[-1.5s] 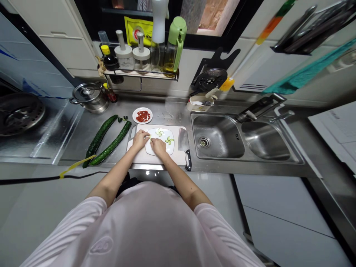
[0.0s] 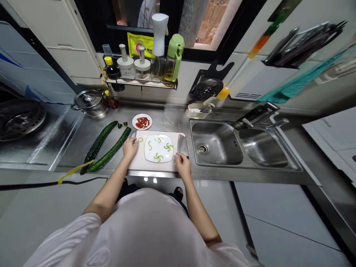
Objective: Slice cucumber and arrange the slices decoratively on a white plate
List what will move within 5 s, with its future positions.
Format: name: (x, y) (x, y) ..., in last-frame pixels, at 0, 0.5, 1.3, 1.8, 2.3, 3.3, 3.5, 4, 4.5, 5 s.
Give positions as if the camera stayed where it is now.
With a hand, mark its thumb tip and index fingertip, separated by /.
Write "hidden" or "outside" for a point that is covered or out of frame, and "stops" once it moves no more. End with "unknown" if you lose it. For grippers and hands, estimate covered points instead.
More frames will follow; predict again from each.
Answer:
thin round cucumber slice: (141, 139) (140, 139) (145, 141) (150, 144) (150, 143) (148, 141) (147, 141) (145, 141) (144, 141) (148, 141)
left hand: (137, 142)/(137, 139) (141, 141)/(140, 139) (144, 141)/(141, 136) (150, 146)/(147, 138) (147, 138)/(156, 149) (150, 143)/(144, 140) (149, 143)/(141, 138) (148, 143)/(137, 136) (148, 142)/(138, 136) (146, 142)/(144, 138)
right hand: (177, 156)/(176, 155) (177, 157)/(175, 156) (168, 147)/(166, 145) (151, 143)/(150, 144) (152, 138)/(152, 141) (153, 139)/(153, 142) (153, 139)/(153, 142) (152, 140)/(152, 143) (151, 140)/(152, 143) (153, 139)/(153, 141)

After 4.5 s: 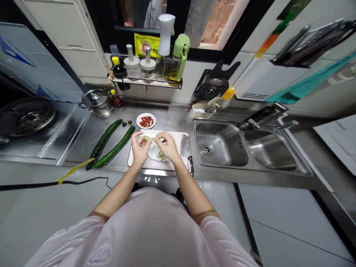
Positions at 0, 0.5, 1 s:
left hand: (152, 140)/(143, 133) (150, 140)/(148, 136) (151, 143)/(150, 142)

